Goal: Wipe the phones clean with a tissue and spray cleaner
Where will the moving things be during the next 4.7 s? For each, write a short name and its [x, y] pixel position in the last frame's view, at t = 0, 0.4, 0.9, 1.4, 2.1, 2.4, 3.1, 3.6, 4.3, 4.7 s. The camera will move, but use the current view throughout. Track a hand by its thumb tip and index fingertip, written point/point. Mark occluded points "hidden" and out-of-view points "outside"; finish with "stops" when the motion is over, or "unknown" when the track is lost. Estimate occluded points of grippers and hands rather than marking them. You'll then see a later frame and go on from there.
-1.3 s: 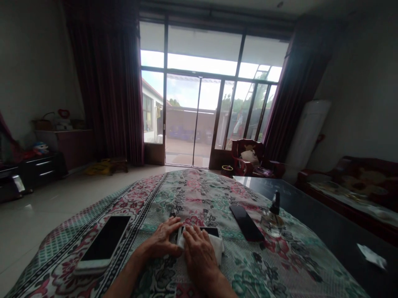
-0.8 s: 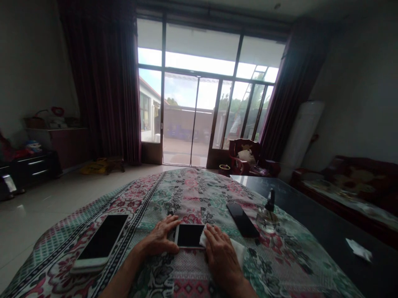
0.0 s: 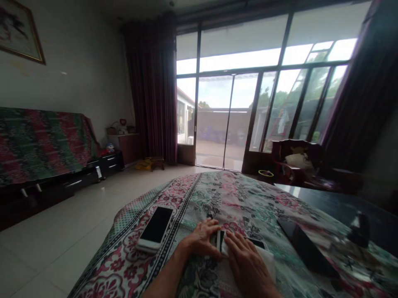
white smartphone: [241, 245] [236, 247] [238, 248] [237, 247] [239, 248] [239, 248] [243, 258] [244, 259] [243, 257] [240, 257]
white tissue: [262, 258] [272, 264] [288, 274] [285, 268] [302, 286] [290, 269] [303, 284] outside [290, 279] [282, 276]
left hand: [223, 262]/[222, 227] [222, 262]/[222, 228] [219, 259]/[221, 228] [218, 256]/[220, 229] [217, 256]/[221, 228] [220, 257]/[221, 229] [224, 269]/[226, 235] stops
right hand: [231, 252]/[223, 238] [247, 257]/[240, 242] [260, 256]/[252, 244] [260, 250]/[251, 239] [273, 271]/[259, 256] [264, 251]/[254, 242] [274, 267]/[263, 254] [268, 293]/[253, 277] [259, 266]/[249, 251] [253, 269]/[242, 253]

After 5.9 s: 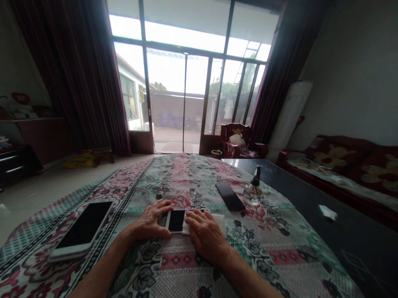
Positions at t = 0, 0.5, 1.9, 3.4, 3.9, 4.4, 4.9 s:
white tissue: [210, 223] [200, 219] [208, 212] [204, 216] [198, 216] [207, 221] [200, 220]
left hand: [169, 237]/[173, 208] [168, 237]/[172, 207] [168, 228]/[172, 203] [168, 231]/[173, 204] stops
right hand: [191, 227]/[182, 219] [175, 228]/[168, 221] [187, 220]/[183, 209] [183, 220]/[176, 217] [173, 221]/[168, 218] [187, 225]/[180, 220] [175, 222]/[171, 219]

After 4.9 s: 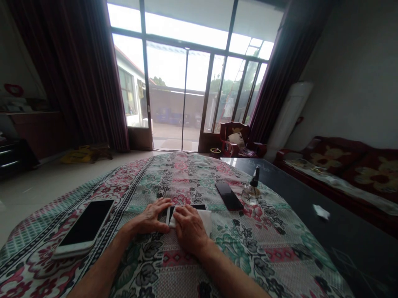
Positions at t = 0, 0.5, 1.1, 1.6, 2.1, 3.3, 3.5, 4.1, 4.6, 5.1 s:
white tissue: [200, 219] [205, 219] [201, 221] [205, 220] [212, 221] [197, 221] [199, 219] [208, 222] [198, 221] [220, 218]
right hand: [176, 221]/[171, 218] [183, 219]/[178, 216] [174, 223]/[173, 219] [179, 221]/[178, 217] [189, 214]/[187, 214] [171, 215]/[172, 212] [174, 209]/[175, 209] [184, 207]/[184, 207] [171, 208]/[174, 207] [197, 199]/[198, 201]

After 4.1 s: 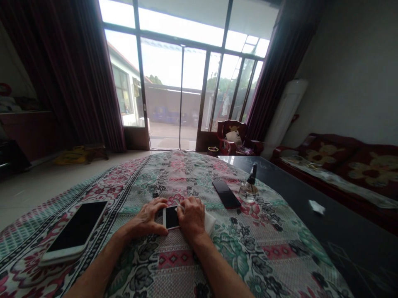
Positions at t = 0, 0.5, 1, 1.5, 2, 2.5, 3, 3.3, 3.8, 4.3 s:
white tissue: [206, 221] [196, 220] [217, 217] [213, 213] [197, 219] [203, 213] [197, 226] [205, 224] [206, 219] [202, 220]
right hand: [181, 207]/[181, 206] [168, 208]/[170, 207] [195, 198]/[196, 200] [198, 203]/[194, 200] [174, 212]/[172, 211] [195, 205]/[194, 207] [173, 217]/[173, 218] [187, 211]/[186, 212] [187, 205]/[186, 206] [179, 204]/[180, 206]

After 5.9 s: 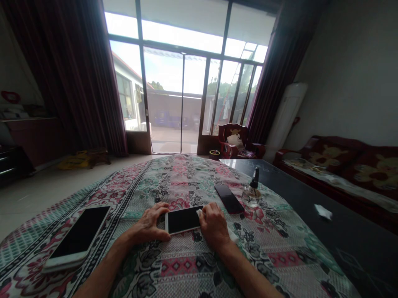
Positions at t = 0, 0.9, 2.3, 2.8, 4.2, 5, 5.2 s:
white tissue: [223, 228] [194, 225] [210, 223] [176, 221] [192, 217] [184, 206] [181, 209]
left hand: [167, 238]/[171, 213] [165, 236]/[171, 210] [168, 234]/[171, 209] [164, 235]/[169, 207] [164, 221]/[171, 202] [166, 210]/[171, 204] [167, 211]/[171, 204]
right hand: [205, 212]/[204, 214] [173, 212]/[173, 211] [186, 208]/[186, 211] [177, 221]/[170, 219] [195, 217]/[186, 220] [181, 203]/[176, 203] [179, 208]/[174, 209]

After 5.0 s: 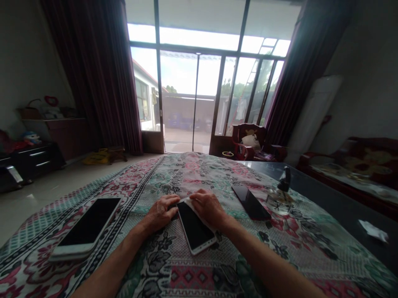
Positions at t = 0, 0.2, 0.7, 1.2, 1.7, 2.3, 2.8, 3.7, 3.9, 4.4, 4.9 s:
white tissue: [197, 205] [194, 208] [201, 227] [190, 211] [195, 234] [187, 218] [199, 245] [199, 236] [203, 242] [205, 221] [201, 243]
left hand: [178, 208]/[183, 202] [178, 209]/[183, 202] [177, 208]/[181, 201] [176, 209]/[182, 203] [175, 208]/[182, 205] [172, 205]/[182, 205] [174, 207]/[184, 203] [185, 212]/[191, 203] [185, 213]/[190, 202] [184, 213]/[189, 209] [185, 212]/[189, 208]
right hand: [194, 201]/[188, 201] [192, 207]/[186, 207] [196, 222]/[189, 225] [184, 210]/[182, 213] [189, 229]/[188, 235] [183, 216]/[181, 220] [200, 243]/[195, 250] [200, 235]/[193, 240] [203, 243]/[196, 251] [192, 220]/[189, 222] [200, 241]/[192, 249]

